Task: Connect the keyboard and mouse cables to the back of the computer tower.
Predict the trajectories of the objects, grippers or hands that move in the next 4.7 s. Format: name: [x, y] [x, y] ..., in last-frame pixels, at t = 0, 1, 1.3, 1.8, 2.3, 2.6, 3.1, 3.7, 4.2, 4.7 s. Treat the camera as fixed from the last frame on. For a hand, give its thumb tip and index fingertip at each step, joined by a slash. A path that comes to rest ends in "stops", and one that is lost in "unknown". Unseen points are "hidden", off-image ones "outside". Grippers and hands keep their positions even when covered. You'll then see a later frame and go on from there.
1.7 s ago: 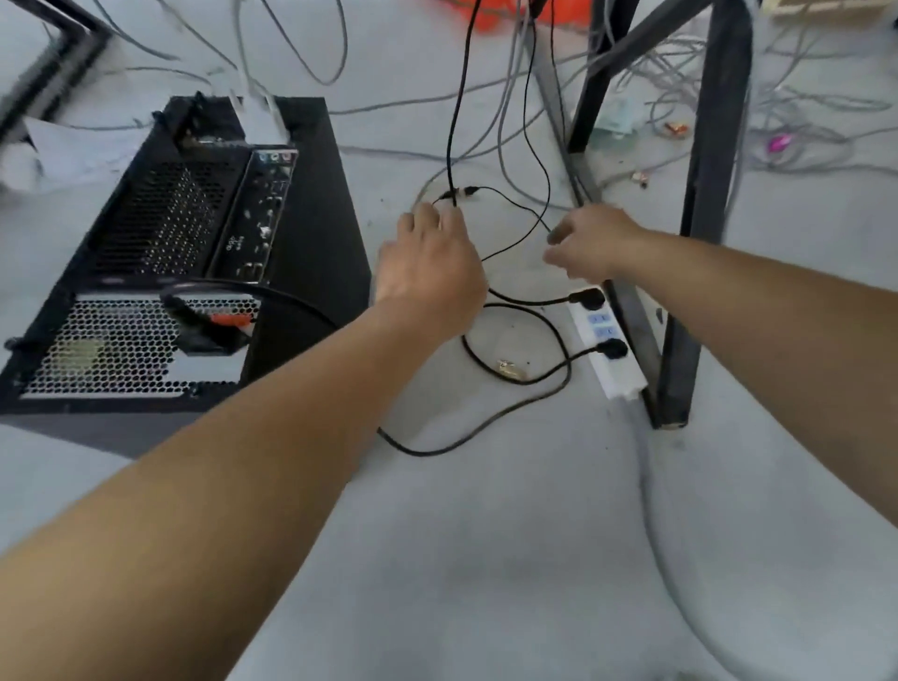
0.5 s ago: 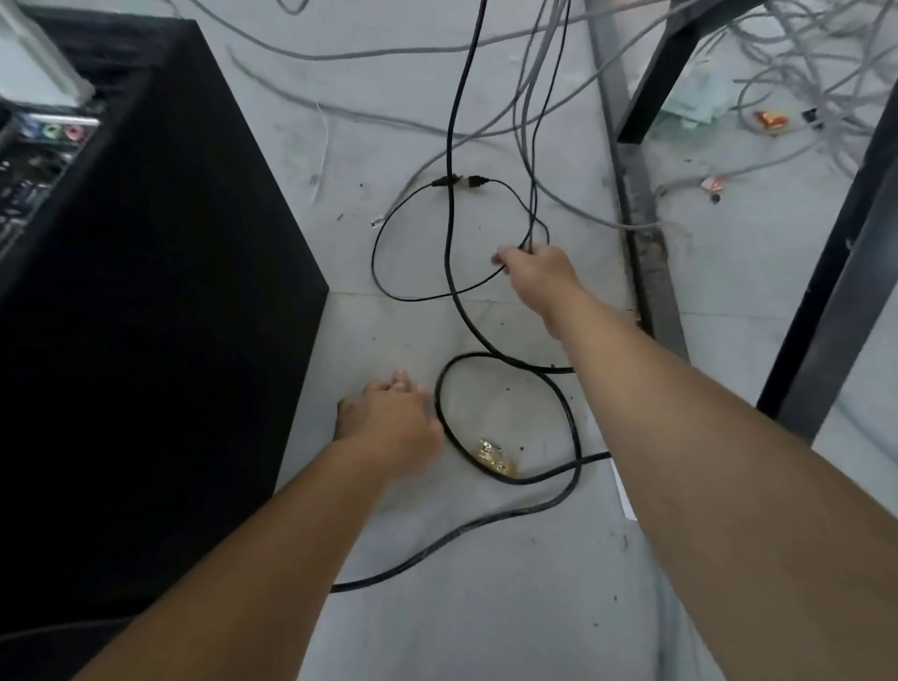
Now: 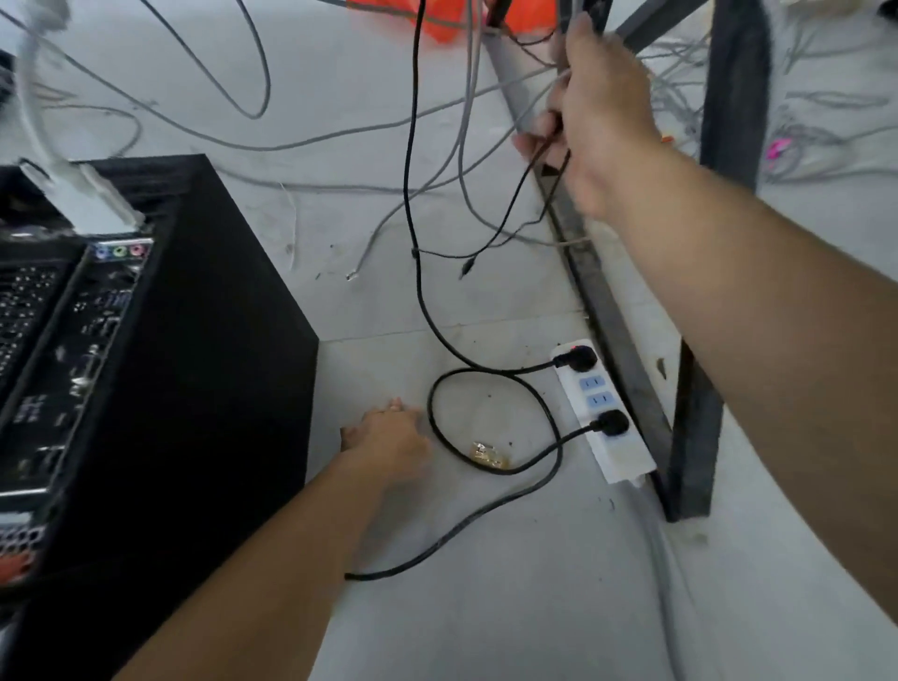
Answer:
thin black USB cable: [512, 208] [477, 298] [499, 305] [472, 225] [514, 243] [455, 188] [325, 254] outside outside [157, 265]
thin black USB cable: [542, 213] [491, 311] [579, 301] [497, 199] [535, 200] [488, 265] [371, 407] [161, 281] [129, 307] [141, 388]
left hand: [416, 435]/[412, 404] [454, 384]/[460, 416] [450, 417]/[467, 420] [478, 390]/[442, 311] [492, 408]/[465, 310] [484, 385]/[565, 352] [361, 214]/[407, 218] [120, 97]/[129, 55] [184, 196]/[235, 213] [244, 328]/[290, 337]
right hand: [583, 35]/[548, 68] outside [733, 22]/outside outside outside outside [622, 136]/[572, 208] [257, 418]/[291, 418] [262, 377]/[249, 404] [432, 246]/[405, 240]

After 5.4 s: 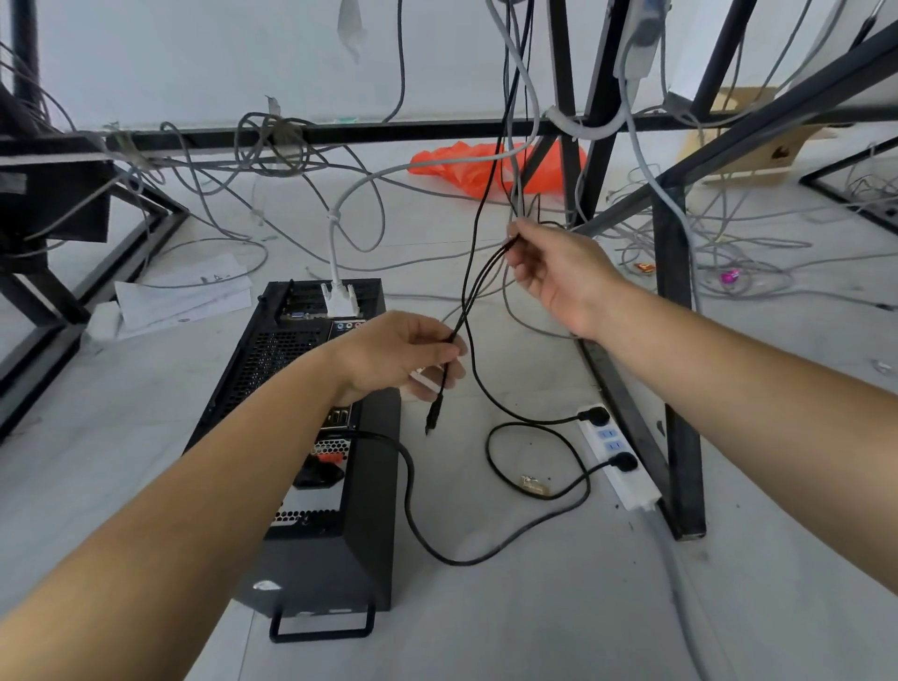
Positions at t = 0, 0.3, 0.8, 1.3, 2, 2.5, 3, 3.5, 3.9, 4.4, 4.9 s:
black computer tower: [320, 449] [320, 449] [320, 449] [320, 449] [320, 449] [320, 449] [320, 449] [320, 449] [320, 449] [304, 444] [353, 449]
thin black USB cable: [477, 281] [489, 277] [461, 270] [405, 245] [367, 249] [361, 245] [366, 252] [372, 255] [371, 256] [379, 267] [379, 267]
thin black USB cable: [466, 309] [476, 295] [449, 288] [496, 329] [449, 369] [453, 335] [452, 327] [458, 316] [452, 311] [448, 298] [452, 286]
left hand: [454, 353]/[464, 355] [454, 331]/[450, 349] [433, 326]/[424, 331] [350, 285]/[360, 293] [334, 305]/[333, 305] [329, 316]/[316, 311] [338, 334]/[331, 322] [348, 330]/[344, 323] [347, 334]/[342, 328] [266, 321]/[246, 315] [281, 324]/[271, 341]
right hand: [516, 227]/[507, 232] [543, 208]/[528, 215] [480, 234]/[451, 245] [460, 326]/[453, 341] [471, 456]/[457, 444] [407, 360]/[412, 354] [402, 349]/[403, 340] [420, 333]/[411, 326] [413, 330]/[407, 313] [410, 318]/[403, 305] [416, 310]/[414, 290]

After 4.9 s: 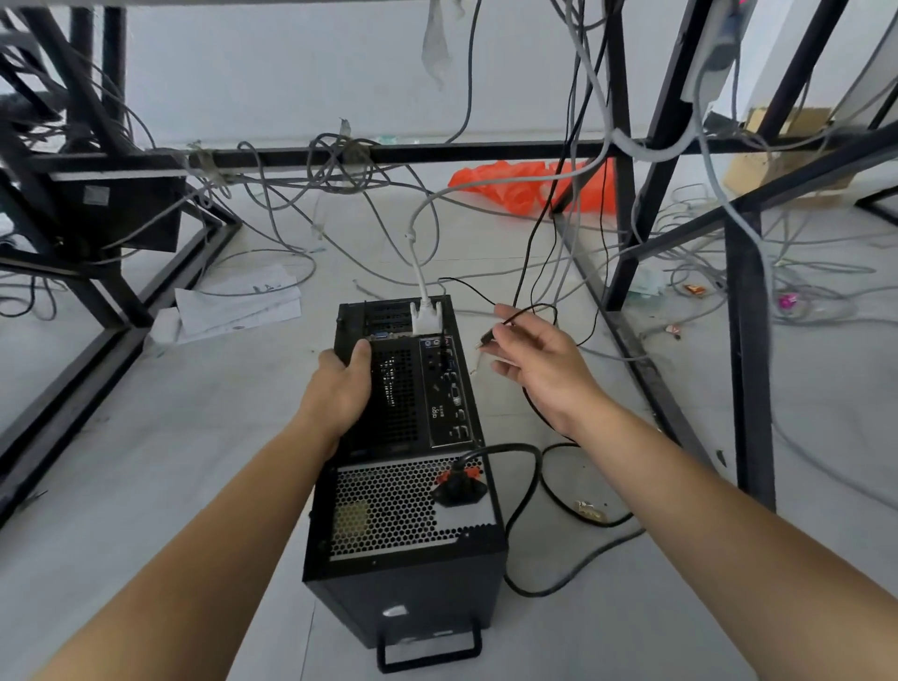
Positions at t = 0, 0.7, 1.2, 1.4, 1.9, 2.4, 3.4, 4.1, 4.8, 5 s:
black computer tower: [404, 463] [408, 457] [408, 460] [407, 458] [406, 459] [406, 460] [404, 456] [402, 455] [400, 435] [406, 436]
thin black USB cable: [533, 307] [500, 296] [486, 294] [492, 296] [489, 300] [490, 305] [490, 306] [496, 342] stops
left hand: [361, 339]/[344, 355] [357, 329]/[357, 346] [358, 328]/[355, 348] [357, 327]/[354, 347] [353, 325]/[353, 345] [352, 324]/[355, 346] [352, 318]/[356, 341] [342, 334]/[368, 363] [349, 370]/[363, 392] [355, 381]/[370, 386]
right hand: [496, 330]/[492, 310] [470, 355]/[462, 340] [461, 357]/[453, 344] [463, 359]/[458, 347] [463, 361]/[457, 353] [464, 377]/[463, 355] [445, 343]/[455, 349] [512, 363]/[512, 384] [415, 662]/[420, 634] [400, 661]/[419, 642]

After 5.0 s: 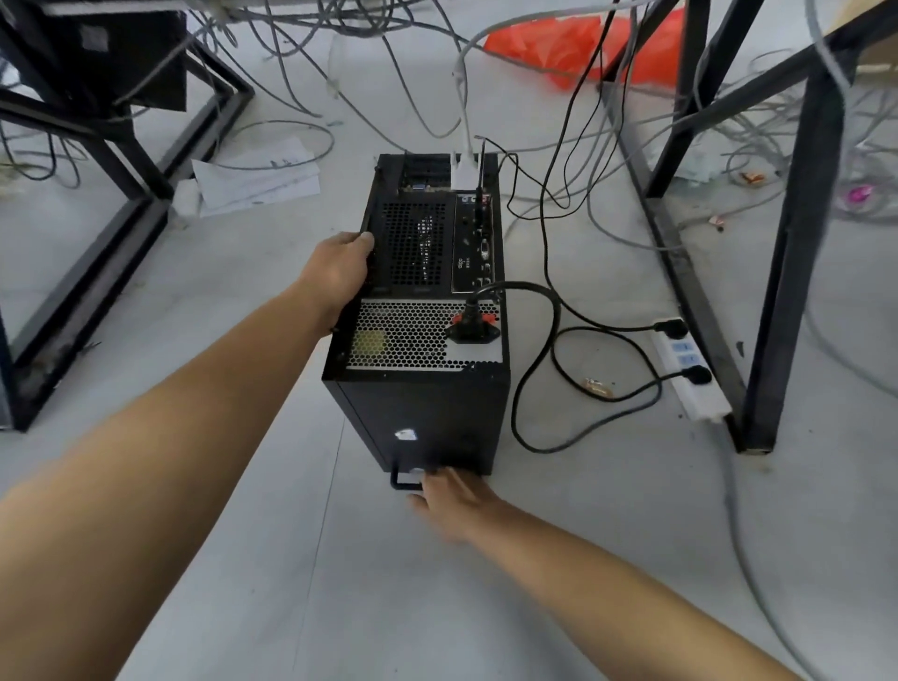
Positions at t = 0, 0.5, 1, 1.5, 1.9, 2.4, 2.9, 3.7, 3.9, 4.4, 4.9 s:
black computer tower: [424, 309] [457, 297] [474, 212] [472, 208] [475, 242] [553, 244] [635, 240] [616, 232] [618, 231] [658, 198] outside
left hand: [371, 234]/[386, 243] [384, 239]/[401, 246] [409, 259]/[432, 292] [439, 274]/[467, 288] [448, 269]/[469, 304] [492, 272]/[526, 311] [562, 257]/[583, 287] [553, 244]/[567, 266] [566, 223]/[578, 246] [598, 223]/[600, 243] unknown
right hand: [411, 488]/[428, 478] [426, 464]/[460, 459] [446, 354]/[527, 355] [419, 287]/[507, 276] [441, 251]/[520, 242] [538, 229]/[603, 232] [637, 172]/[692, 206] [669, 128]/[688, 198] [698, 136]/[689, 200] [675, 212]/[688, 174] outside

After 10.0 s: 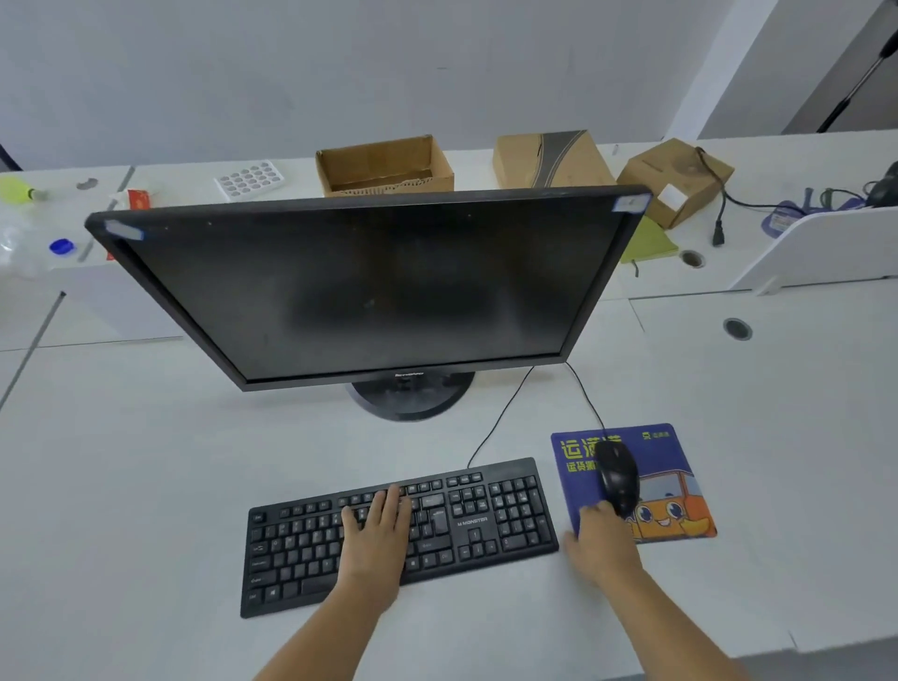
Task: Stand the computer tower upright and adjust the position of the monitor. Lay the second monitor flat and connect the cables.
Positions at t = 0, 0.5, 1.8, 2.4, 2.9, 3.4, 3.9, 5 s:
left hand: [389, 580]/[400, 491] [381, 565]/[396, 483] outside outside outside outside outside outside
right hand: [567, 525]/[580, 518] [572, 530]/[573, 521] outside outside outside outside outside outside

